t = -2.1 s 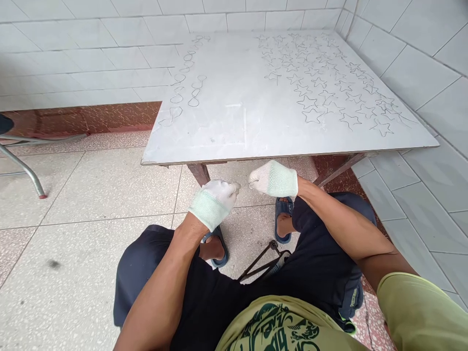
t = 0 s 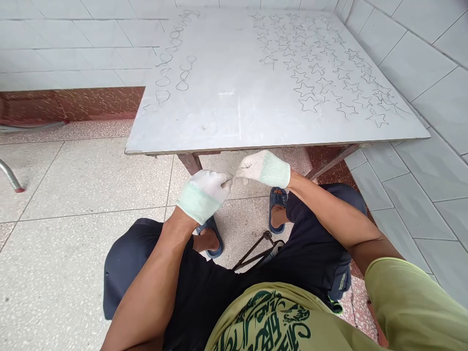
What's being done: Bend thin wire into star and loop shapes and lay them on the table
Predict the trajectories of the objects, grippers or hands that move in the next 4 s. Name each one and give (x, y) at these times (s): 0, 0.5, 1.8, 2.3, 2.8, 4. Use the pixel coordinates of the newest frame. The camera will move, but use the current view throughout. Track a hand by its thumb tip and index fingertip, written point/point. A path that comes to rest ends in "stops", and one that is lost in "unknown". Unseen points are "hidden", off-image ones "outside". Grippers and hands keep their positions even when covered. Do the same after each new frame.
left hand: (225, 179)/(226, 188) (221, 176)/(224, 185) (231, 170)/(232, 176) (234, 175)/(234, 183) (230, 175)/(233, 183) (242, 178)/(236, 178)
right hand: (236, 173)/(243, 183) (237, 172)/(245, 183) (230, 164)/(236, 177) (226, 169)/(234, 181) (231, 165)/(238, 176) (241, 165)/(238, 174)

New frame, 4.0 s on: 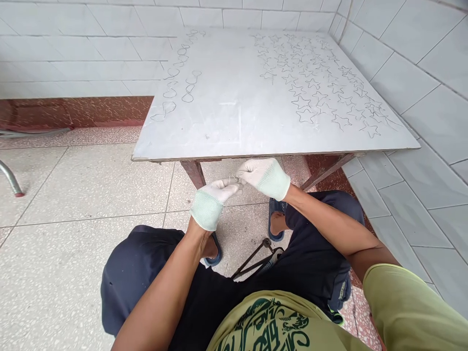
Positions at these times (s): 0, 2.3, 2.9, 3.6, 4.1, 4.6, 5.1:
thin metal wire piece: (239, 180) (228, 181) (234, 183) (236, 183) (239, 187) (237, 182) (237, 182)
left hand: (243, 185)/(237, 184) (229, 178)/(226, 181) (237, 183)/(231, 182) (236, 187)/(239, 194) (235, 191)/(242, 199) (234, 188)/(240, 192) (232, 187)/(236, 196)
right hand: (242, 172)/(239, 181) (234, 173)/(241, 180) (237, 170)/(243, 185) (233, 178)/(242, 187) unknown

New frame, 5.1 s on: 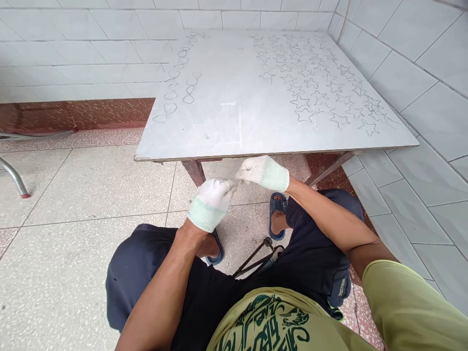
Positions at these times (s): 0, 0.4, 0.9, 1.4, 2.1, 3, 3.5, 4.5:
thin metal wire piece: (237, 180) (234, 180) (236, 183) (235, 185) (232, 185) (230, 185) (233, 177) (242, 192)
left hand: (232, 186)/(236, 195) (227, 185)/(229, 198) (228, 185)/(230, 194) (226, 186)/(227, 194) (223, 183)/(224, 192) (224, 185)/(227, 194) (227, 179)/(229, 193) (230, 195)/(235, 198)
right hand: (234, 173)/(245, 183) (235, 171)/(243, 182) (239, 178)/(244, 187) (240, 187)/(248, 194) (228, 188)/(237, 192) (233, 184)/(240, 193) (233, 176)/(239, 184) (251, 195)/(253, 199)

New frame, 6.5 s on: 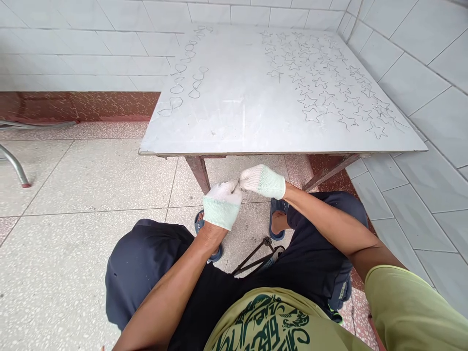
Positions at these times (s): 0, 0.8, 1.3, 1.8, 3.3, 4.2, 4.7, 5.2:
thin metal wire piece: (239, 181) (241, 180) (242, 184) (240, 182) (241, 196) (230, 188) (234, 184) (236, 180)
left hand: (236, 184)/(239, 193) (238, 185)/(242, 187) (242, 183)/(240, 185) (238, 178)/(236, 187) (242, 204)/(241, 208) (233, 184)/(228, 190) (234, 181)/(227, 189) (235, 177)/(229, 191)
right hand: (242, 186)/(248, 191) (243, 185)/(249, 190) (242, 190)/(251, 194) (240, 180)/(246, 187) (242, 173)/(244, 183) (242, 180)/(242, 182) stops

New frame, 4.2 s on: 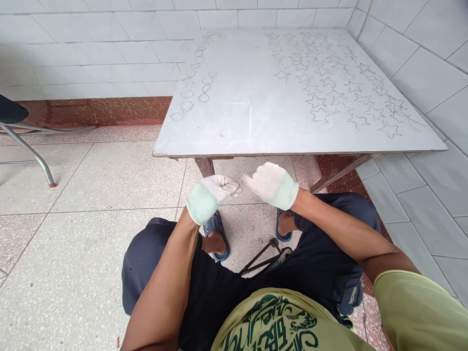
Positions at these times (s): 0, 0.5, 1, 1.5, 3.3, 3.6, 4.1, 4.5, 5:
thin metal wire piece: (238, 188) (242, 184) (244, 180) (244, 175) (235, 176) (237, 178) stops
left hand: (241, 184)/(236, 190) (243, 181)/(235, 189) (244, 177)/(237, 191) (244, 175)/(238, 187) (227, 177)/(221, 186) unknown
right hand: (249, 181)/(250, 183) (251, 180)/(252, 182) (248, 180)/(251, 186) (247, 179)/(250, 184) (244, 182)/(249, 183) (242, 180)/(242, 179) (246, 182)/(242, 183) (246, 182)/(237, 179) (245, 182)/(238, 179)

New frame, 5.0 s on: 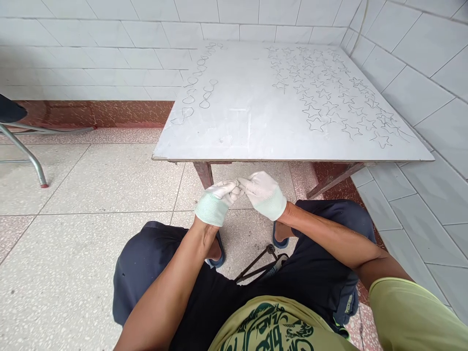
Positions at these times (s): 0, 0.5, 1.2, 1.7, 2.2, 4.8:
thin metal wire piece: (238, 182) (239, 184) (234, 186) (235, 188) (238, 193) (239, 186)
left hand: (240, 183)/(233, 190) (242, 187)/(235, 190) (235, 180)/(228, 183) (239, 183)/(232, 189) (238, 195)/(229, 199) (239, 195)/(232, 200)
right hand: (243, 187)/(236, 184) (240, 187)/(239, 190) (242, 189)/(244, 195) (239, 190)/(241, 193) (245, 194)/(248, 199) (243, 189)/(251, 194)

